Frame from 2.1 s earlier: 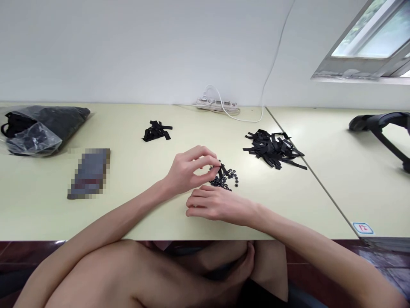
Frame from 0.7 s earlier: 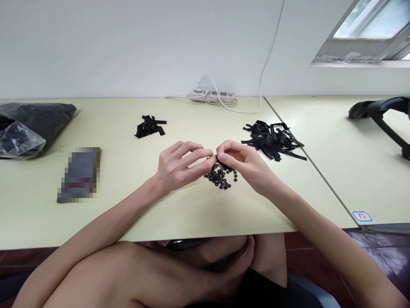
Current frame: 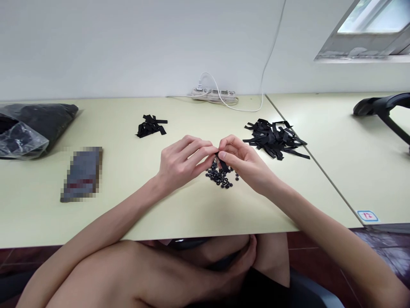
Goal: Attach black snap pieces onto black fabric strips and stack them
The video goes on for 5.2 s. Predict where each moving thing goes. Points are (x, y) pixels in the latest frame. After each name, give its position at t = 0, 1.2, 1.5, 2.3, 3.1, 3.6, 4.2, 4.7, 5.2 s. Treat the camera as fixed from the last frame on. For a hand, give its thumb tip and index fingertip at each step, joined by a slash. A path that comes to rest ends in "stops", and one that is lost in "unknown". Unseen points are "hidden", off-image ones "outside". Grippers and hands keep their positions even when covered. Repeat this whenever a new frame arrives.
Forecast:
black fabric strip: (218, 157) (220, 154) (219, 155) (219, 155) (219, 153) (216, 155) (218, 150) (210, 153) (217, 147)
right hand: (217, 152)/(221, 152) (220, 150)/(228, 145) (221, 149)/(223, 146) (222, 149)/(224, 148) (222, 149)/(225, 148) (224, 147)/(220, 149) (230, 136)/(220, 149) (216, 147)/(218, 152) (221, 142)/(222, 151)

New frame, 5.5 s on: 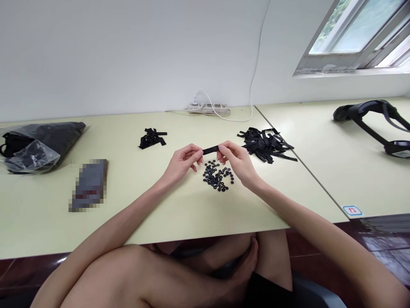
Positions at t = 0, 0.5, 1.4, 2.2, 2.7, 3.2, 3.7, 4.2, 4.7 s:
black fabric strip: (210, 150) (147, 129) hidden hidden hidden hidden hidden hidden hidden
black fabric strip: hidden hidden hidden hidden (245, 133) (246, 133) (250, 133) (238, 142) (218, 157)
left hand: (207, 152)/(203, 158) (148, 132)/(151, 134) (182, 177)/(185, 172) (187, 172)/(190, 171) (199, 156)/(203, 154) (197, 157)/(203, 153) (197, 158)/(204, 154) (208, 154)/(209, 148) (214, 159)/(211, 158)
right hand: (217, 146)/(219, 156) (218, 147)/(216, 154) (241, 142)/(239, 138) (252, 134)/(244, 132) (250, 136)/(244, 131) (246, 135)/(245, 133) (252, 132)/(251, 132) (235, 140)/(233, 141) (225, 152)/(222, 153)

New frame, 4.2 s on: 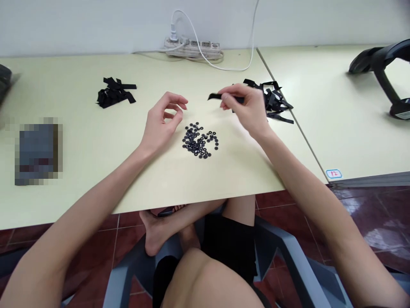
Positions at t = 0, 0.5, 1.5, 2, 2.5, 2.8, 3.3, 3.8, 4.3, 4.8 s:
black fabric strip: (225, 98) (198, 118) (191, 118) (191, 118) (189, 120) (189, 123) (194, 121) (193, 123) (195, 119) (199, 124)
small black snap piece: hidden hidden (199, 141) (201, 129) (198, 129) (197, 128) (195, 128) (195, 128) (196, 125) hidden
left hand: (186, 115)/(188, 107) (192, 121)/(189, 120) (190, 120)/(189, 122) (190, 119)/(190, 120) (193, 123)/(190, 116) (193, 122)/(188, 118) (196, 124)/(192, 120) (197, 123)/(193, 119) (201, 125)/(199, 120) (201, 127)/(196, 124)
right hand: (220, 93)/(220, 97) (206, 110)/(204, 113) (201, 144)/(202, 143) (199, 130)/(203, 132) (196, 132)/(200, 129) (195, 132)/(201, 128) (193, 132)/(198, 130) (196, 129)/(198, 130) (199, 124)/(201, 126) (200, 125)/(199, 122)

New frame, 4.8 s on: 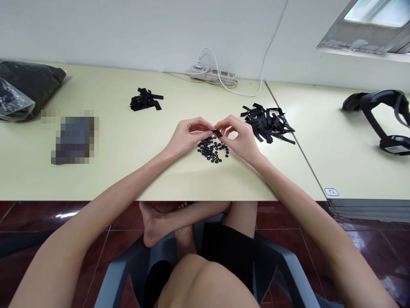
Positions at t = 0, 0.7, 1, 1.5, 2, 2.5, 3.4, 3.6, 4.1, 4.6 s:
left hand: (219, 134)/(213, 132) (221, 134)/(216, 133) (219, 133)/(215, 133) (219, 132)/(214, 133) (210, 131)/(209, 133) (211, 133)/(211, 135) (213, 136)/(212, 138) (212, 135)/(211, 137) (210, 134)/(210, 137) (208, 134)/(209, 136)
right hand: (216, 133)/(216, 130) (221, 130)/(219, 135) (219, 132)/(217, 136) (220, 132)/(218, 135) (222, 131)/(218, 134) (217, 137)/(217, 141) (218, 136)/(217, 138) (219, 131)/(219, 132) (219, 132)/(214, 134) (214, 139)/(212, 135)

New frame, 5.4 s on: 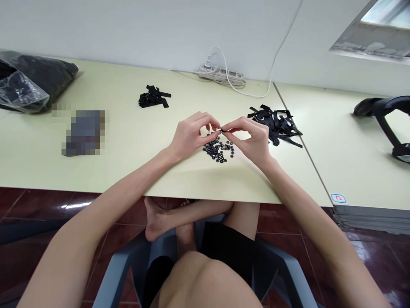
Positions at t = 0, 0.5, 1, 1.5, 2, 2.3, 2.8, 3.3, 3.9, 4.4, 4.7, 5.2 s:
black fabric strip: (222, 131) (222, 131) (222, 130) (222, 132) (222, 134) (222, 134) (221, 135) (220, 132) (214, 124) (202, 111) (148, 82) (148, 96)
left hand: (218, 131)/(218, 131) (217, 130)/(218, 133) (216, 130)/(218, 133) (217, 133)/(219, 134) (216, 135)/(217, 137) (215, 136)/(218, 138) (215, 137)/(217, 139) (219, 132)/(219, 134) (218, 125)/(213, 130) (203, 112)/(202, 105) (176, 94)/(175, 91) (177, 101)/(176, 103)
right hand: (226, 131)/(222, 132) (225, 131)/(225, 134) (224, 132)/(221, 131) (225, 135)/(224, 138) (225, 137)/(225, 140) (224, 137)/(224, 141) (224, 137)/(223, 141) (222, 138)/(221, 127) (232, 123)/(229, 129) (230, 124)/(228, 131) (231, 126)/(228, 130) (252, 124)/(251, 117)

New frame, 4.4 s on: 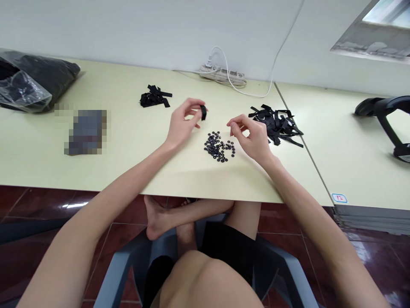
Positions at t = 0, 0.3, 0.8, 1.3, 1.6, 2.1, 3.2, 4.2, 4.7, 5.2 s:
black fabric strip: (203, 110) (150, 81) (149, 96) (149, 109) stops
black fabric strip: hidden hidden hidden (250, 117) (249, 116) (220, 127) (211, 119) (213, 128) (212, 126) (213, 129)
left hand: (204, 112)/(203, 105) (177, 94)/(176, 90) (178, 101)/(177, 102) (187, 109)/(180, 96) (194, 115)/(191, 105) (210, 129)/(214, 118) (213, 122)/(209, 124) (216, 128)/(215, 127) (218, 129)/(219, 126) (221, 131)/(220, 129)
right hand: (231, 124)/(229, 130) (232, 125)/(229, 130) (252, 124)/(252, 116) (249, 124)/(245, 118) (246, 124)/(241, 119) (225, 131)/(223, 128) (227, 143)/(224, 144) (220, 138)/(220, 139) (222, 136)/(222, 139) (222, 135)/(221, 138)

